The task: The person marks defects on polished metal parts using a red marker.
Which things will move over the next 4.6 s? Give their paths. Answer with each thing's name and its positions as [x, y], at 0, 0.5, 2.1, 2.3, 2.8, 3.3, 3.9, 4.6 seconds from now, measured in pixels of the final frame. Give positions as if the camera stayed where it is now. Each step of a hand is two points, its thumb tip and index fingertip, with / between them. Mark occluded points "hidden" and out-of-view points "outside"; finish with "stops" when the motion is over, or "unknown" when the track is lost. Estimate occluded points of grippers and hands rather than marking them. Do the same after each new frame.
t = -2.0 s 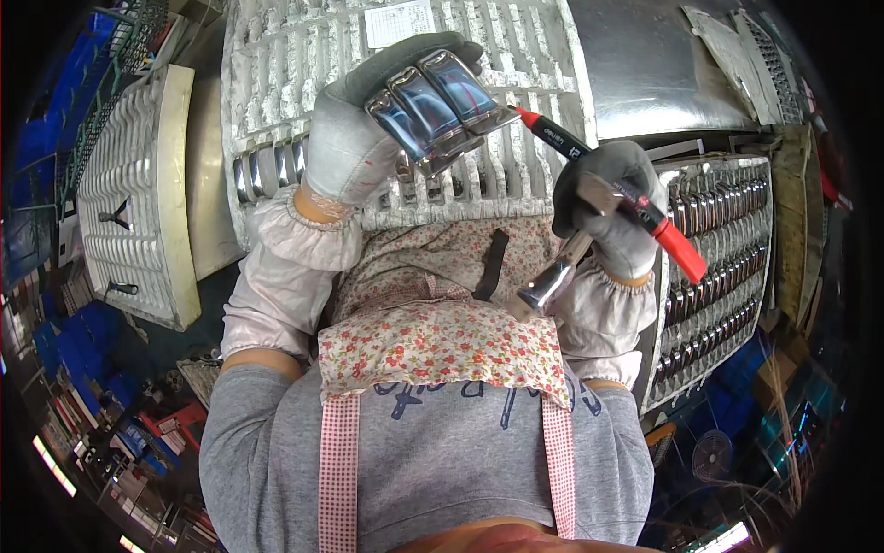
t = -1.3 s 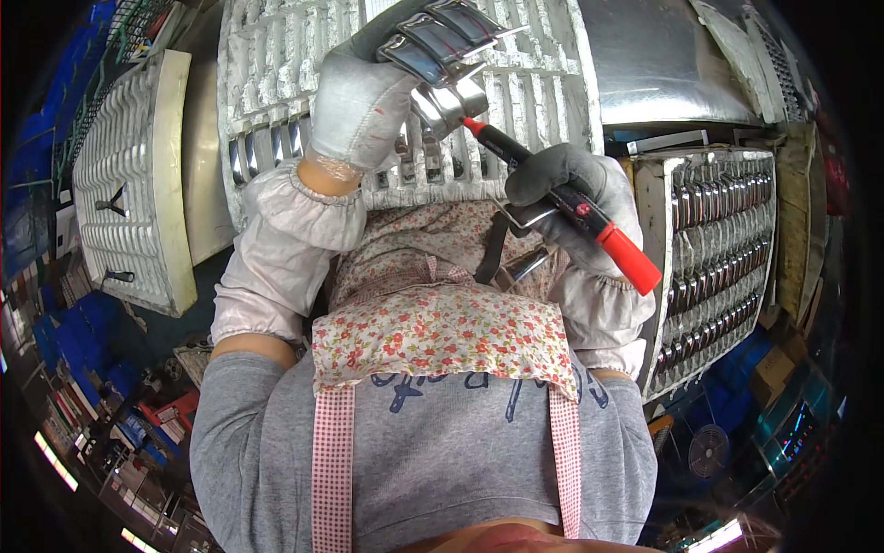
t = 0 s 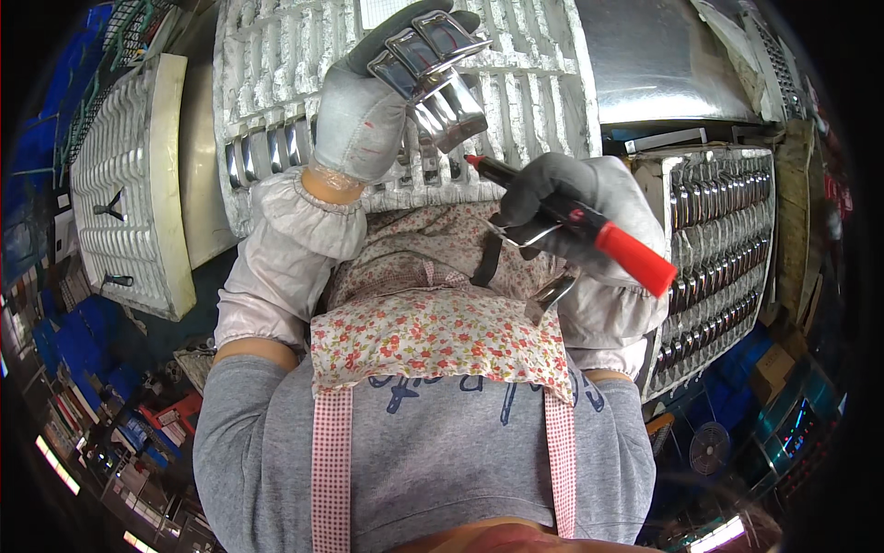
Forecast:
red and black marker: [569, 217] [591, 192] [538, 80] [548, 79] [550, 70] [557, 81] [545, 78] [583, 85]
bunch of polished metal handles: [431, 76] [431, 78] [520, 124] [514, 125] [507, 115] [503, 139] [467, 143] [432, 135]
curved polished metal handle: [541, 263] [558, 239] hidden hidden hidden hidden hidden [574, 186]
curved polished metal handle: hidden hidden hidden hidden hidden [442, 139] [413, 132] [410, 124]
left hand: [424, 57]/[427, 22] [422, 70]/[426, 31] [502, 142]/[506, 153] [498, 152]/[507, 156] [484, 127]/[521, 150] [478, 125]/[489, 142] [439, 113]/[468, 124] [427, 113]/[460, 121]
right hand: [531, 224]/[513, 204] [556, 209]/[550, 185] [510, 119]/[487, 93] [512, 99]/[500, 81] [502, 89]/[493, 75] [493, 113]/[484, 78] [490, 91]/[482, 79] [563, 110]/[557, 87]

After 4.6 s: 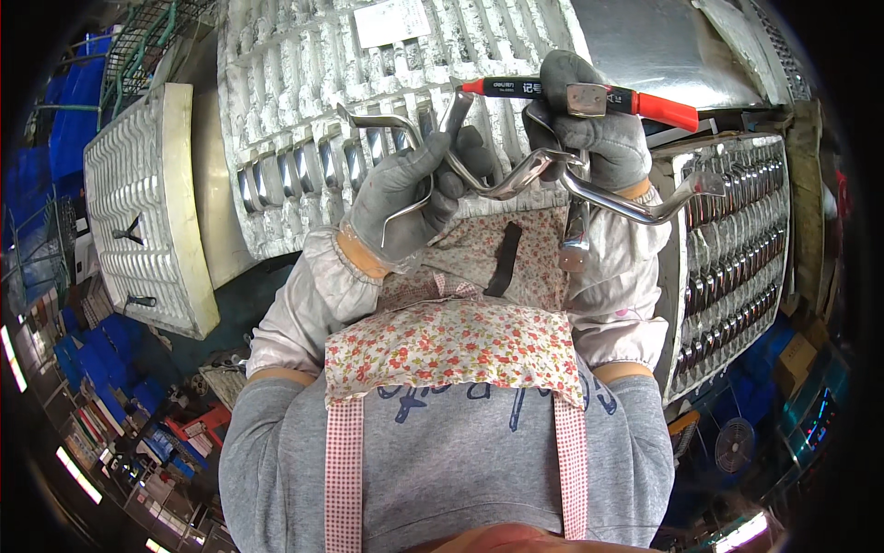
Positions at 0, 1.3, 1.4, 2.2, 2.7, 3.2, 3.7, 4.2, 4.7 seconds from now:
red and black marker: [580, 94] [589, 108] [581, 108] [654, 132] [603, 119] [574, 110] [588, 112] [595, 99] [627, 107]
bunch of polished metal handles: [435, 155] [410, 126] [410, 128] [442, 74] [439, 110] [464, 128] [484, 130] [485, 129] [445, 128]
curved polished metal handle: [577, 200] [571, 213] [569, 212] [618, 212] [579, 204] [565, 204] [582, 200] [586, 195] [600, 189]
curved polished metal handle: [412, 145] [386, 114] [387, 116] [494, 96] [503, 125] stops
left hand: [427, 133]/[462, 138] [391, 155]/[435, 124] [391, 152]/[437, 125] [458, 84]/[481, 91] [455, 120]/[474, 143] [473, 135]/[491, 157] [483, 132]/[495, 158] [489, 135]/[490, 165] [455, 108]/[465, 147]
right hand: [560, 124]/[555, 97] [537, 149]/[524, 91] [531, 146]/[519, 87] [627, 139]/[626, 112] [570, 131]/[564, 111] [523, 136]/[525, 111] [546, 140]/[540, 113] [556, 116]/[559, 102] [593, 114]/[584, 92]

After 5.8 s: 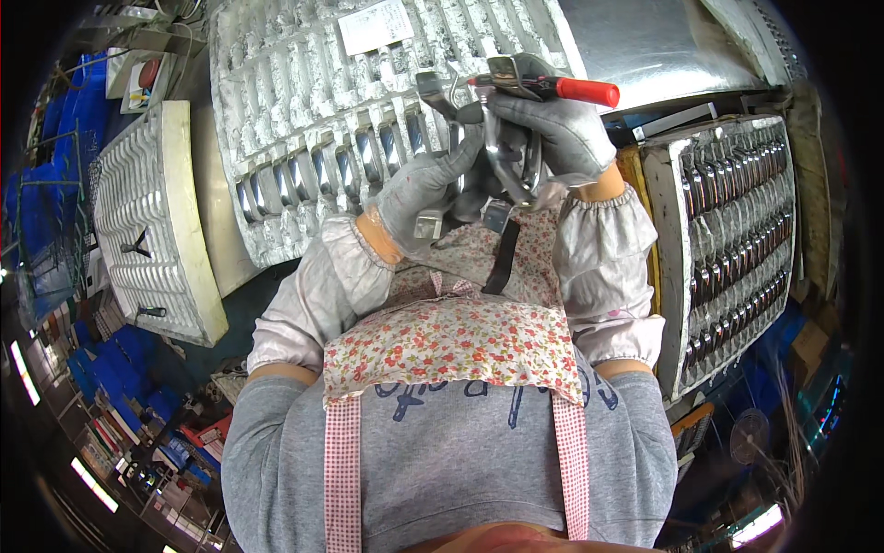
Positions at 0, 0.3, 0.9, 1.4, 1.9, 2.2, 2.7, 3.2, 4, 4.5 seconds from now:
red and black marker: [544, 87] [529, 82] [591, 126] [589, 117] [591, 123] [558, 165] [515, 185] [609, 155] [560, 123] [545, 116]
bunch of polished metal handles: [449, 145] [463, 158] [421, 134] [431, 134] [433, 145] [430, 153] [441, 136] [456, 129] [491, 174] [491, 154]
curved polished metal handle: [525, 152] [539, 169] [579, 221] [581, 216] [569, 195] [542, 229] [496, 229] [585, 224] [514, 173] [510, 157]
left hand: [475, 140]/[501, 158] [437, 148]/[484, 161] [421, 153]/[459, 152] [429, 155]/[458, 152] [425, 126]/[449, 135] [431, 125]/[436, 103] [455, 117]/[465, 97] [443, 107]/[445, 82] [483, 165]/[488, 152] [491, 173]/[498, 176]
right hand: [501, 105]/[486, 94] [487, 106]/[473, 89] [549, 149]/[536, 124] [542, 136]/[536, 147] [545, 126]/[545, 107] [511, 178]/[521, 163] [494, 196]/[488, 185] [594, 161]/[571, 146] [519, 133]/[533, 115] [493, 117]/[502, 91]

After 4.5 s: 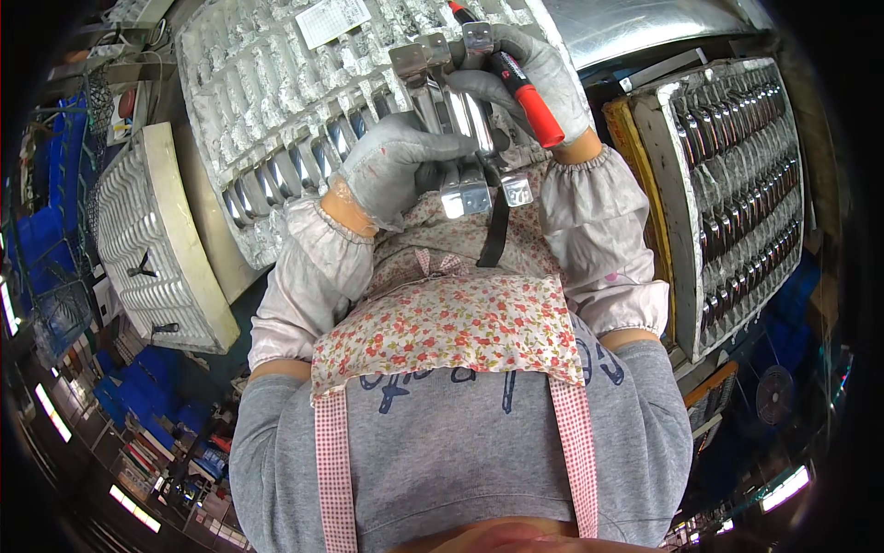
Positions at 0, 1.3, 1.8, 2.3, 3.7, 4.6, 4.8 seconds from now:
red and black marker: [511, 73] [518, 58] [516, 54] [507, 59] [506, 64] [532, 64] [538, 66]
bunch of polished metal handles: [460, 122] [459, 104] [448, 101] [454, 95] [450, 98] [414, 99] [409, 99]
curved polished metal handle: [481, 122] [477, 98] [470, 91] [474, 86] [465, 87] hidden hidden
left hand: [463, 141]/[473, 144] [462, 141]/[490, 136] [441, 151]/[472, 134] [453, 126]/[491, 114] [459, 122]/[495, 125] [399, 108]/[402, 93] [405, 103]/[402, 80]
right hand: [455, 82]/[460, 54] [537, 27]/[471, 51] [546, 30]/[447, 38] [535, 35]/[447, 54] [484, 98]/[460, 75] [512, 53]/[489, 33] [517, 55]/[492, 35]

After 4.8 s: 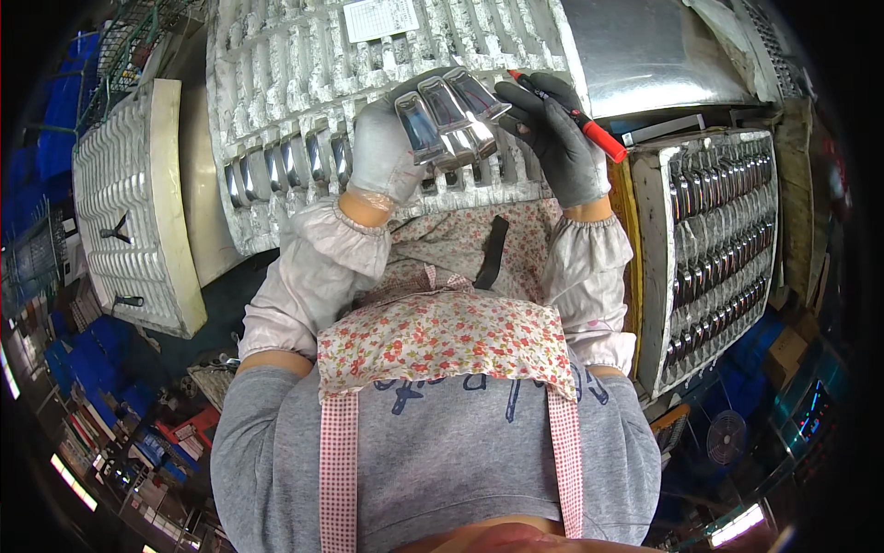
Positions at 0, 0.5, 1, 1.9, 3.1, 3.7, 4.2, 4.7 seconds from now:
red and black marker: [569, 113] [571, 177] [539, 178] [456, 125] [552, 166] [529, 158] [526, 159] [522, 158]
bunch of polished metal handles: [449, 116] [444, 114] [448, 117] [420, 179] [436, 97] [427, 93] [422, 72] [444, 112]
left hand: [445, 119]/[446, 96] [449, 117]/[438, 94] [458, 120]/[455, 80] [414, 142]/[436, 107] [357, 44]/[465, 51] [346, 31]/[457, 52] [452, 105]/[479, 83] [482, 158]/[484, 130]
right hand: [554, 100]/[534, 76] [521, 156]/[521, 131] [479, 166]/[485, 143] [440, 149]/[461, 101] [509, 161]/[538, 146] [505, 151]/[520, 133] stops

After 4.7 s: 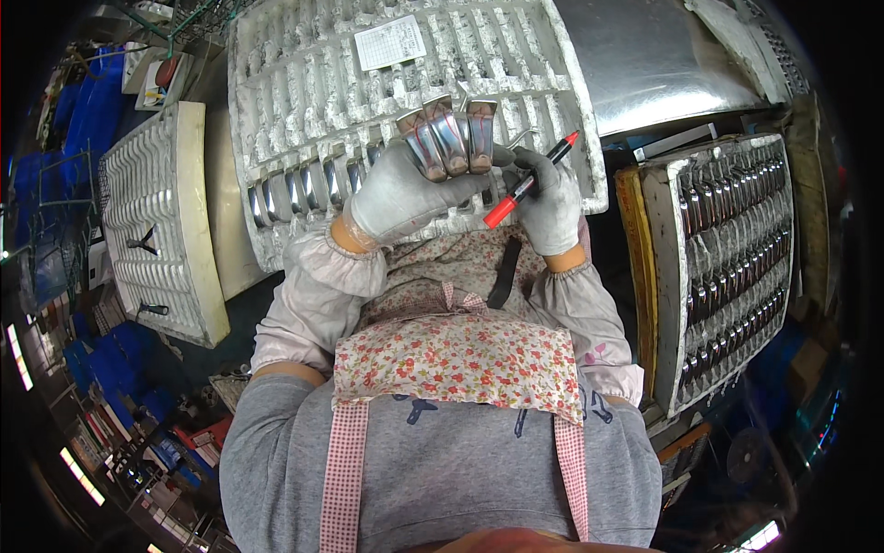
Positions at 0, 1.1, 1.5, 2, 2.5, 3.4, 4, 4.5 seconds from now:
red and black marker: [532, 180] [535, 182] [581, 187] [557, 169] [535, 176] [544, 185] [591, 204] [606, 195]
bunch of polished metal handles: [449, 138] [443, 155] [450, 152] [451, 142] [429, 133] [428, 139] [443, 152] [375, 89]
left hand: [486, 182]/[488, 154] [385, 80]/[470, 106] [400, 79]/[482, 109] [397, 91]/[444, 87] [392, 90]/[438, 83] [384, 95]/[433, 91] [412, 116]/[435, 103] [359, 83]/[362, 57]
right hand: [513, 176]/[523, 157] [514, 175]/[524, 160] [565, 190]/[575, 137] [553, 153]/[507, 126] [547, 160]/[478, 132] [517, 167]/[508, 121] [560, 184]/[560, 146] [580, 176]/[591, 153]

